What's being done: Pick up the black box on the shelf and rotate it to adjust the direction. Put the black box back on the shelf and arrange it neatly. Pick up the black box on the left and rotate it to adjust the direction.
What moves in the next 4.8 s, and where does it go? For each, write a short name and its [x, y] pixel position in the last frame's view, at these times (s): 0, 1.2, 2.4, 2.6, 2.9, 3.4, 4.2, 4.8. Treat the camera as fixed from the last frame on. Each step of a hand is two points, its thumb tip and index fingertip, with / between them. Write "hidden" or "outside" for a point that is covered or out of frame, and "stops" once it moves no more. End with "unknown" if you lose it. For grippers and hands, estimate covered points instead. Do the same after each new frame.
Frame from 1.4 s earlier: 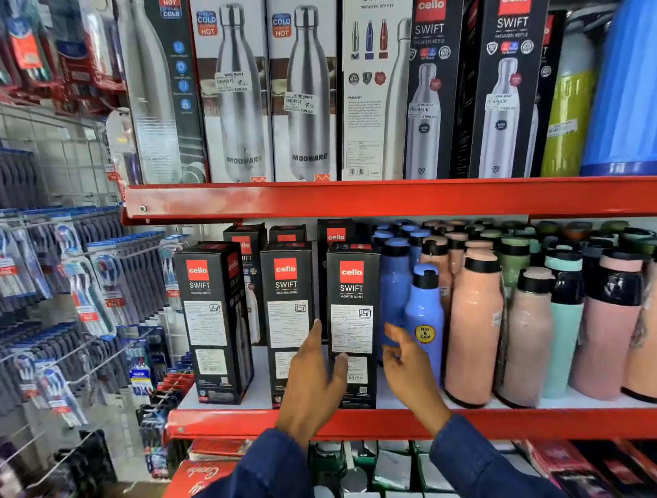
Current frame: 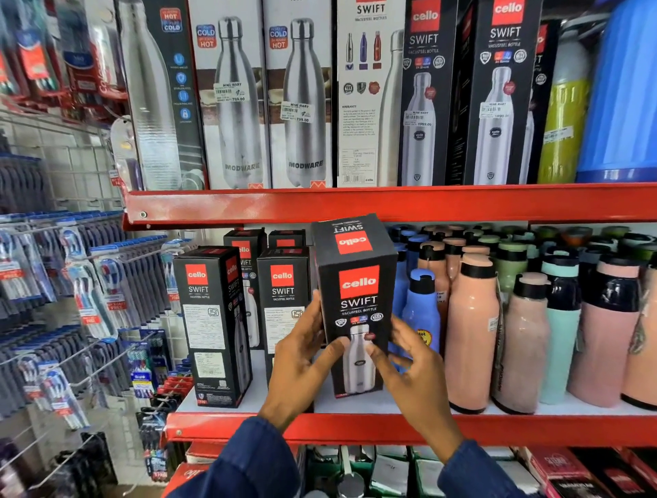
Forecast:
black Cello Swift bottle box: [355, 306] [350, 331] stops
black Cello Swift bottle box: [284, 320] [284, 320] [249, 311] [249, 313] [264, 315] [278, 329] stops
black Cello Swift bottle box: [214, 327] [214, 327] [214, 327] [214, 327] [214, 327] [214, 327] [214, 327] [201, 322]
left hand: [340, 341]/[323, 296] [332, 353]/[320, 328] [271, 345]/[241, 310] [256, 348]/[232, 305] [249, 344]/[237, 294] [262, 340]/[251, 304] [192, 330]/[180, 315] [199, 355]/[177, 311]
right hand: [370, 349]/[380, 314] [377, 361]/[385, 332] [283, 347]/[272, 329] [283, 337]/[294, 308] [276, 348]/[281, 318] [289, 351]/[299, 324] [232, 354]/[228, 324] [211, 352]/[198, 318]

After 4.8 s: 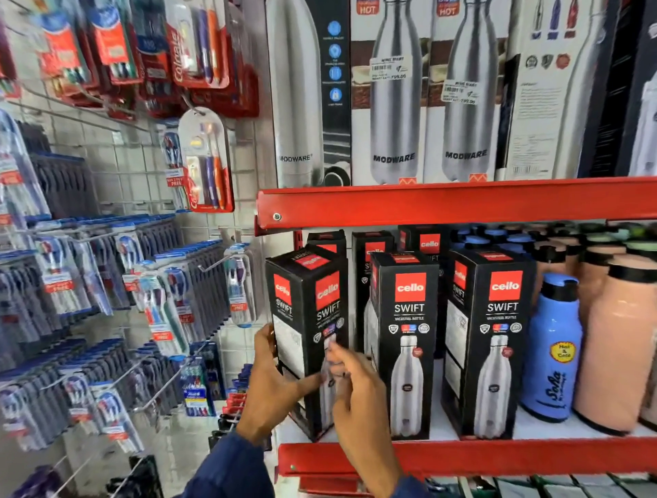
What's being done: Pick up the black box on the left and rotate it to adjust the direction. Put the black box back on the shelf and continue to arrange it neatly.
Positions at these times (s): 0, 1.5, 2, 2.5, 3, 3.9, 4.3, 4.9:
black Cello Swift bottle box: [311, 339] [332, 346] stops
left hand: [330, 380]/[286, 327] [318, 416]/[306, 380] [318, 423]/[305, 385] [337, 427]/[344, 416] [402, 427]/[368, 393] [395, 426]/[370, 400] [392, 427]/[370, 400] [489, 428]/[453, 390]
right hand: [347, 376]/[330, 337] [351, 411]/[357, 384] [353, 421]/[357, 393] [421, 437]/[425, 415] [433, 435]/[442, 401] [432, 439]/[436, 402] [441, 444]/[441, 407] [537, 426]/[532, 400]

